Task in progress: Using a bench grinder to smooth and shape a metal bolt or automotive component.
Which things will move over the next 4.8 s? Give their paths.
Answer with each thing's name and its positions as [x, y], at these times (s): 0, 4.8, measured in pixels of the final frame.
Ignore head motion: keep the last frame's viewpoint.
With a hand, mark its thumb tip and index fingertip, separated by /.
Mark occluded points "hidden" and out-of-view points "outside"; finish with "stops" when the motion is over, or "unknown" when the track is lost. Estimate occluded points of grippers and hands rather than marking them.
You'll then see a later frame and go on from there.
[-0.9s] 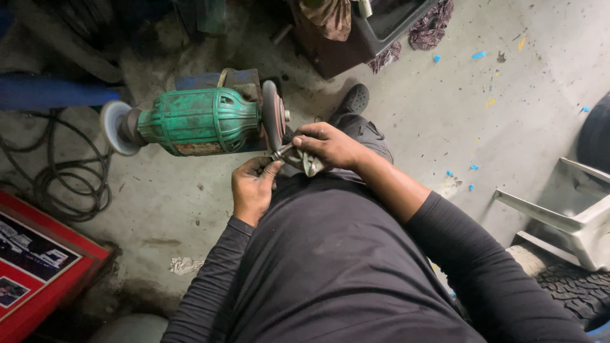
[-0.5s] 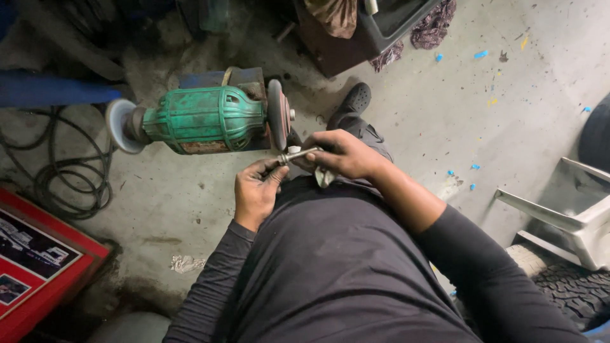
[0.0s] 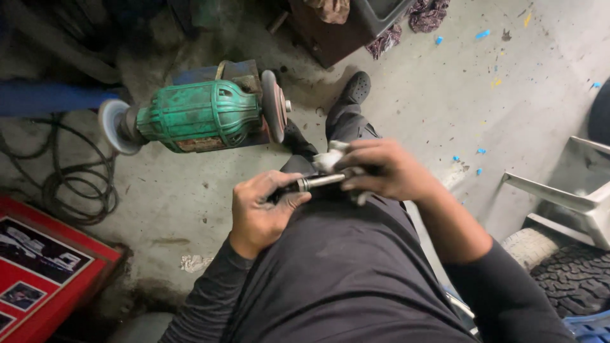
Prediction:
right hand: [346, 188]/[339, 169] [349, 82]/[345, 77]

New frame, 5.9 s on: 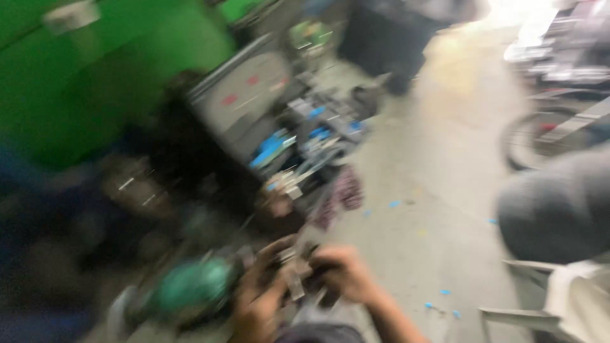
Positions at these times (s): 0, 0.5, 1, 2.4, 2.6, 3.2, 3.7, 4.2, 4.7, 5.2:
metal bolt: [291, 272] [296, 277] [300, 281] [276, 294] stops
dirty pale rag: hidden hidden [330, 311] [315, 311] [315, 312] [313, 309] stops

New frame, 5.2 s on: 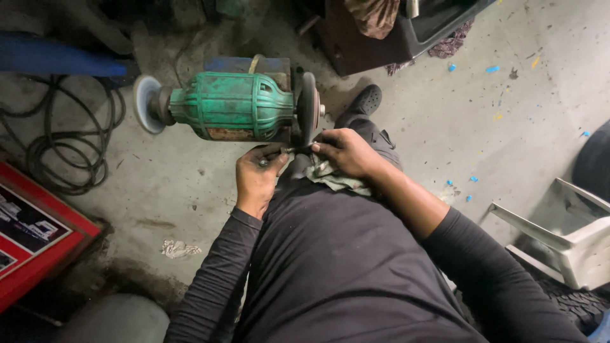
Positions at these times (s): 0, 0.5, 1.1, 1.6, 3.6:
metal bolt: [293, 151] [291, 149] [280, 158] [271, 155] [278, 161]
dirty pale rag: [333, 176] [332, 176] [318, 186] [303, 187] [303, 189]
left hand: [286, 155]/[283, 148] [285, 155]/[282, 148] [271, 166]/[265, 163] [256, 164]/[255, 153] unknown
right hand: [314, 148]/[316, 151] [313, 147]/[315, 149] [308, 157]/[309, 154] [294, 156]/[296, 160] [292, 157]/[292, 159]

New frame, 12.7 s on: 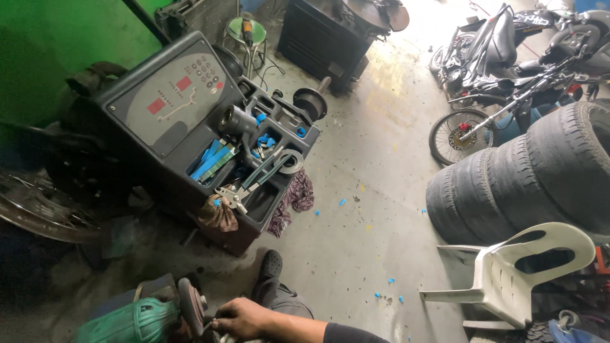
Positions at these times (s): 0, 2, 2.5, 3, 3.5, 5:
metal bolt: [207, 327] [205, 329] [207, 334] [216, 325] [226, 316] [224, 315]
dirty pale rag: [225, 338] outside outside [253, 337] [266, 326] [265, 326]
right hand: [215, 325]/[217, 325] [216, 323]/[219, 323] [216, 326]/[219, 326] [227, 331]/[226, 326] [238, 307]/[240, 308] [240, 306]/[238, 303]

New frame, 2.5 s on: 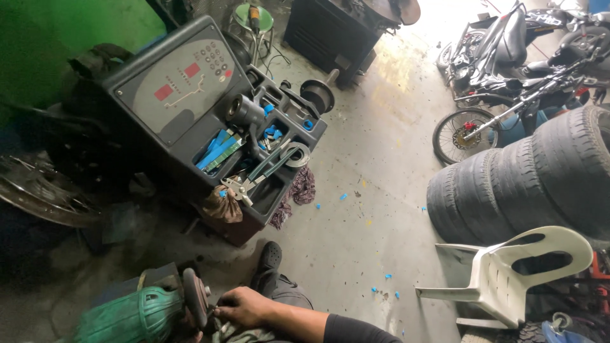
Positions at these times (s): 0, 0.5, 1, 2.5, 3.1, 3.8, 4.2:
metal bolt: [207, 319] [217, 311] [226, 303] [225, 302] stops
dirty pale rag: [240, 333] [253, 324] [266, 315] [265, 314] [262, 317] stops
right hand: [217, 312]/[220, 313] [227, 317]/[226, 313] [239, 295]/[241, 296] [242, 293]/[239, 291] [238, 295]/[238, 298] stops

